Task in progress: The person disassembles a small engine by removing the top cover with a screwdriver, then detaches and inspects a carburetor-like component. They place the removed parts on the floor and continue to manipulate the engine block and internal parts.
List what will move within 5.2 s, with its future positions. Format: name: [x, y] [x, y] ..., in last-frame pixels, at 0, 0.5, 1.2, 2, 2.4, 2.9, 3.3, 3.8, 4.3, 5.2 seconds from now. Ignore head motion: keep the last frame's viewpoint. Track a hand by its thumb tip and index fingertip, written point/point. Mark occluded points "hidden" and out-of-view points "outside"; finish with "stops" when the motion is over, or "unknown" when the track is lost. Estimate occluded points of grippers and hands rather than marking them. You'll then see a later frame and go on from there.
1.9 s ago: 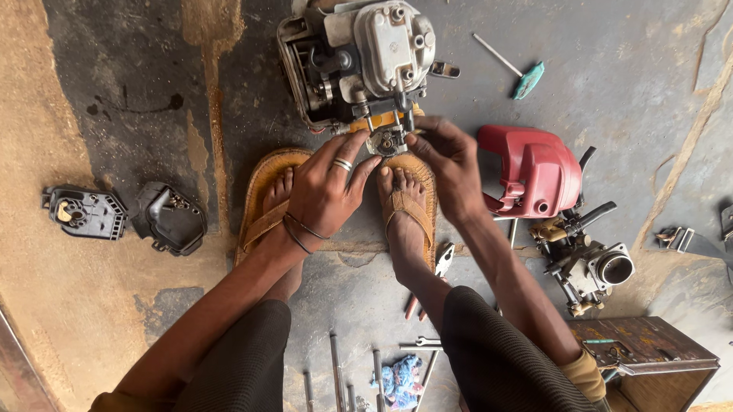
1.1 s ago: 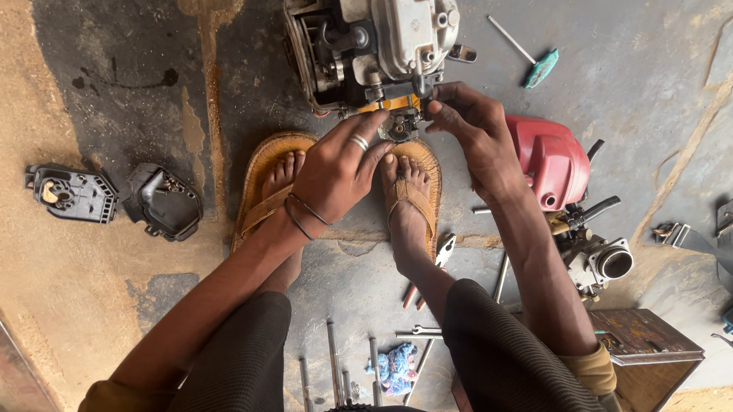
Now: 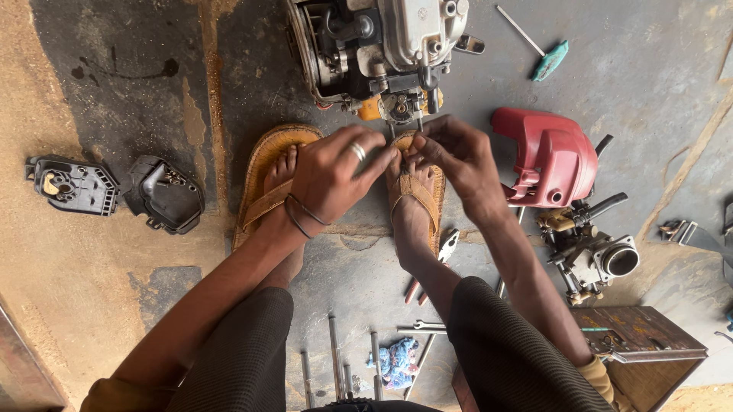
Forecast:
black plastic air filter base plate: [74, 187] [74, 187] [74, 187] [74, 187] [74, 187] [74, 187] [79, 190] [97, 181] [84, 163] [259, 174]
left hand: [390, 151]/[381, 140] [404, 132]/[408, 127] [427, 129]/[422, 128] [373, 142]/[387, 147] [339, 132]/[357, 134] [42, 195]/[50, 185] [85, 205]/[36, 202] [99, 202]/[75, 192] [88, 193]/[66, 175] [199, 201]/[205, 189]
right hand: [420, 139]/[417, 134] [419, 132]/[407, 132] [424, 132]/[418, 128] [457, 146]/[444, 149] [406, 158]/[400, 149] [430, 161]/[428, 154] [413, 166]/[412, 154] [402, 175]/[397, 160] [356, 185]/[350, 169] [327, 142]/[317, 156]

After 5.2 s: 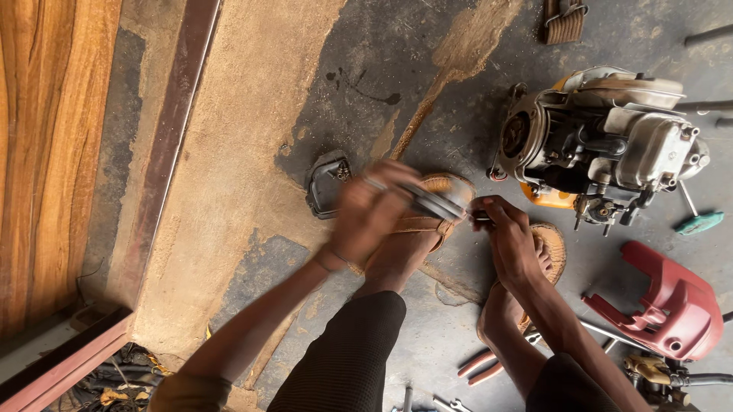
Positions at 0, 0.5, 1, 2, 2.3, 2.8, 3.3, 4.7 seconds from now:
black plastic air filter base plate: [429, 200] [272, 184] [267, 176] [418, 224] [478, 240] [533, 249] [570, 234] [565, 224]
left hand: [395, 199]/[404, 192] [293, 154]/[280, 146] [279, 142]/[278, 135] [432, 185]/[443, 202] [480, 227]/[482, 220] [517, 252]/[534, 233] [553, 231]/[567, 219] [553, 224]/[565, 212]
right hand: [491, 203]/[471, 209] [477, 227]/[466, 232] [483, 232]/[470, 240] [511, 259]/[503, 259] [534, 263]/[519, 259] [552, 278]/[562, 263] [593, 252]/[598, 245] [602, 243]/[611, 229]

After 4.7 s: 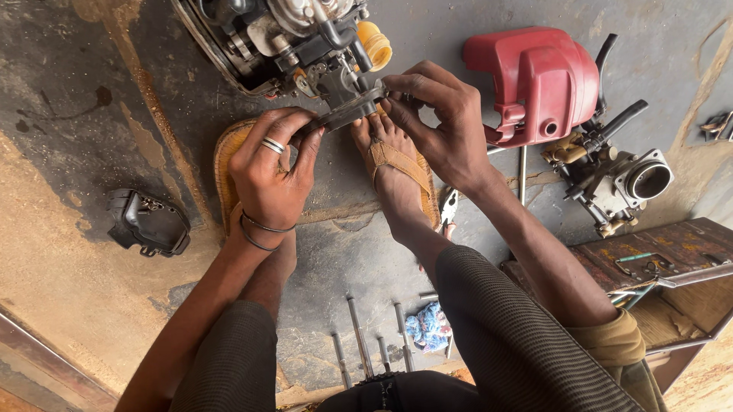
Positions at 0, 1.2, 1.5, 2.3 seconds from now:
black plastic air filter base plate: [350, 105] [357, 111] [360, 109] [385, 108]
left hand: [318, 128]/[311, 109] [322, 131]/[316, 113] [329, 140]/[320, 121] [345, 151]/[343, 129]
right hand: [385, 106]/[382, 83] [391, 101]/[382, 76] [400, 101]/[387, 78] [431, 111]/[416, 76]

